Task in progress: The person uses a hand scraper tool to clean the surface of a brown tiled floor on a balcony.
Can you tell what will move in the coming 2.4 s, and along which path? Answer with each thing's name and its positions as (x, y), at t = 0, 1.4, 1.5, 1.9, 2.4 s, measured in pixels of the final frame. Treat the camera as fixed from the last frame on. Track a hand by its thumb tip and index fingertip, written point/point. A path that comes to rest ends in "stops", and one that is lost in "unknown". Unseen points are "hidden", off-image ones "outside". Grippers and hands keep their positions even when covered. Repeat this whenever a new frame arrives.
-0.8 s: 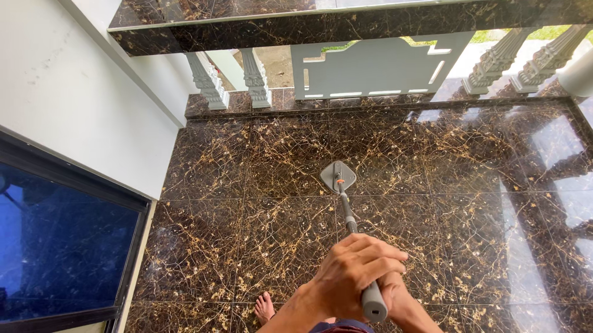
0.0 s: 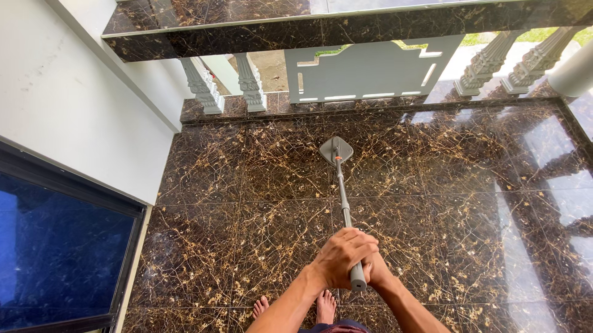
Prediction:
grey long-handled flat mop scraper: (346, 207) (344, 209) (345, 210) (345, 239) (349, 247)
left hand: (367, 262)/(373, 253) (356, 262)/(362, 251) (358, 270)/(365, 259) (369, 309)/(375, 291) (378, 320)/(384, 309)
right hand: (349, 264)/(349, 264) (340, 260)/(338, 257) (343, 267)/(339, 258) (348, 297)/(345, 283) (344, 302)/(346, 278)

